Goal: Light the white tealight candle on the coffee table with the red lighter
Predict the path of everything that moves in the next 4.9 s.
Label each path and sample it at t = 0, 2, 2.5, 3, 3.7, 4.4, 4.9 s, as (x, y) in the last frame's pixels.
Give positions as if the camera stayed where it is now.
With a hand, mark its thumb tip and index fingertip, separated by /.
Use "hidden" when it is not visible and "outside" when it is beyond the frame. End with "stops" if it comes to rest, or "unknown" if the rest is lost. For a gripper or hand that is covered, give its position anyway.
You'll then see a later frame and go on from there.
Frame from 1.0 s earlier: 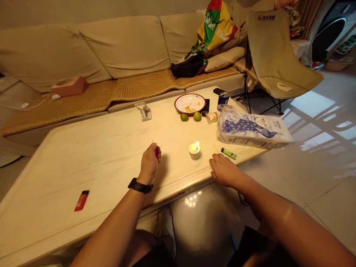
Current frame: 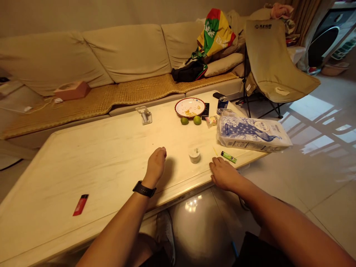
red lighter: hidden (158, 156) (161, 158) (174, 156) (190, 153) (177, 146) (168, 150)
left hand: (163, 149)/(164, 158) (155, 147)/(158, 156) (158, 149)/(159, 157) (168, 148)/(168, 158) (193, 152)/(189, 155) (179, 145)/(178, 153) unknown

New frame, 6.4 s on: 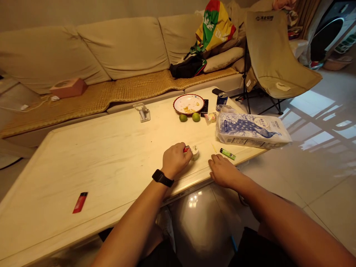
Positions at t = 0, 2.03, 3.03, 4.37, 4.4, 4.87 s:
red lighter: (186, 150) hidden (188, 150) (157, 148) (155, 148) (151, 150)

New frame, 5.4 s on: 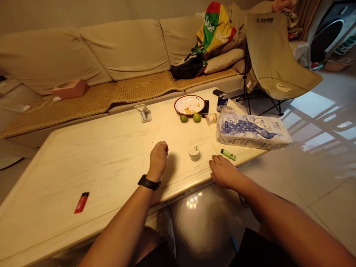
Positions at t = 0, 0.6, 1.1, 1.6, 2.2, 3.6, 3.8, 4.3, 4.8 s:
red lighter: (169, 150) (187, 149) (190, 149) (188, 149) (170, 150) (182, 148) (186, 148) (189, 150) (190, 150)
left hand: (166, 143)/(168, 152) (191, 150)/(187, 153) (193, 149)/(189, 152) (192, 149)/(187, 153) (176, 148)/(171, 155) (187, 147)/(182, 152) (190, 147)/(186, 151) (192, 150)/(189, 152) (195, 150)/(189, 152)

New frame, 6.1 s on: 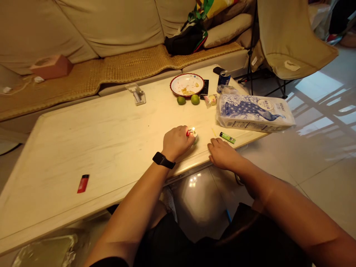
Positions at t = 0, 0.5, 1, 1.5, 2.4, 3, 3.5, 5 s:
red lighter: (189, 133) (186, 132) (178, 134) (174, 134) (179, 134) (182, 133) (186, 134) (176, 131)
left hand: (191, 134)/(187, 137) (191, 132)/(185, 136) (183, 133)/(178, 138) (179, 135)/(174, 139) (184, 134)/(179, 138) (186, 133)/(182, 137) (189, 135)/(185, 138) (180, 130)/(177, 136)

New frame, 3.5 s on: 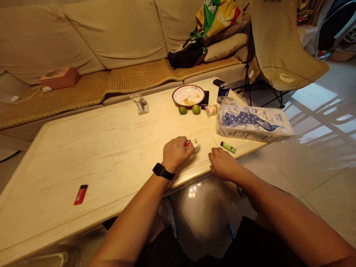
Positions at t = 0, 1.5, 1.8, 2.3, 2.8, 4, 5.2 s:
red lighter: (187, 143) (178, 141) (176, 141) (180, 142) (188, 143) (178, 141) (181, 142)
left hand: (190, 144)/(186, 147) (182, 140)/(178, 145) (181, 140)/(177, 145) (184, 141)/(180, 146) (191, 143)/(187, 146) (183, 140)/(179, 146) (185, 142)/(181, 146)

